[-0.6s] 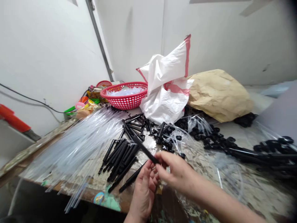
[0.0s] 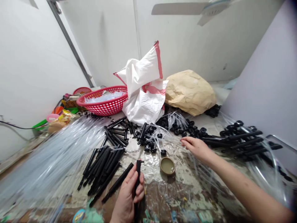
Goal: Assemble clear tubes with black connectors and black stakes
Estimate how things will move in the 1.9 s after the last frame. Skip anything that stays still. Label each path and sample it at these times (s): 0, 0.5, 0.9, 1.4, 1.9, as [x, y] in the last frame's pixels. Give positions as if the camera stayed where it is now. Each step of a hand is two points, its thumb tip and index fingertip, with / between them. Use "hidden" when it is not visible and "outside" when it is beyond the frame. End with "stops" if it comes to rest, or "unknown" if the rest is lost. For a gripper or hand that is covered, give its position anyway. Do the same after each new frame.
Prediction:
black plastic stake: [137, 188] [138, 187] [139, 189] [143, 184] [144, 183]
black stake with clear tube: [142, 133] [142, 133] [142, 133] [142, 133] [148, 123]
left hand: [140, 172]/[141, 164] [141, 172]/[143, 163] [142, 173]/[144, 163] [143, 175]/[143, 162] [145, 178]/[142, 161]
right hand: [182, 141]/[179, 143] [178, 137]/[177, 139] [182, 138]/[182, 138] [150, 126]/[149, 126] [158, 112]/[155, 112]

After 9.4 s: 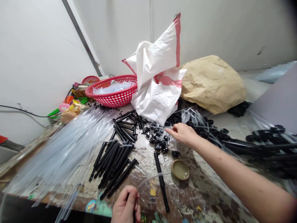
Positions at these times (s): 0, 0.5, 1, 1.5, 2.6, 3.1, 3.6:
black stake with clear tube: [133, 211] [133, 202] [137, 198] [137, 210] hidden hidden [132, 195]
black plastic stake: [194, 132] [194, 132] [194, 132] hidden [191, 129] [192, 113] [205, 106]
left hand: [134, 188]/[138, 199] [136, 178]/[138, 188] [144, 178]/[144, 179] [128, 178]/[143, 177] unknown
right hand: [167, 129]/[173, 134] [183, 131]/[182, 136] [195, 146]/[191, 149] [176, 133]/[175, 131] [200, 127]/[191, 122] [189, 116]/[187, 114] [209, 106]/[205, 103]

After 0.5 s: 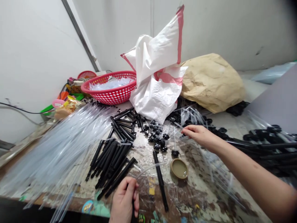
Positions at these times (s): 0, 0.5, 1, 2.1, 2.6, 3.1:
black stake with clear tube: [131, 203] [135, 199] [135, 212] hidden hidden [130, 196]
black plastic stake: [193, 131] [193, 131] hidden [190, 128] [191, 112] [206, 106]
left hand: [134, 178]/[136, 188] [143, 178]/[142, 179] [126, 179]/[141, 178] unknown
right hand: [182, 131]/[181, 135] [195, 146]/[190, 149] [176, 133]/[174, 130] [198, 126]/[189, 121] [188, 115]/[186, 113] [211, 105]/[207, 102]

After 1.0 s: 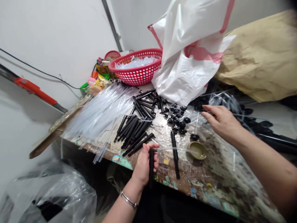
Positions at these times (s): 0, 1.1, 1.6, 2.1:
black stake with clear tube: [151, 167] hidden hidden [148, 157]
black plastic stake: hidden [217, 114] [225, 93] [254, 82]
right hand: [201, 113]/[198, 111] [230, 112]/[219, 105] [220, 98]/[218, 95] [263, 80]/[256, 77]

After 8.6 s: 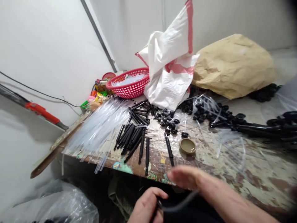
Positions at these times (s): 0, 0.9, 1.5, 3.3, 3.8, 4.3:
black stake with clear tube: [157, 209] [132, 163] [149, 176] hidden hidden [183, 160]
left hand: [155, 194]/[166, 202] [128, 146]/[134, 143] [157, 160]/[157, 162] unknown

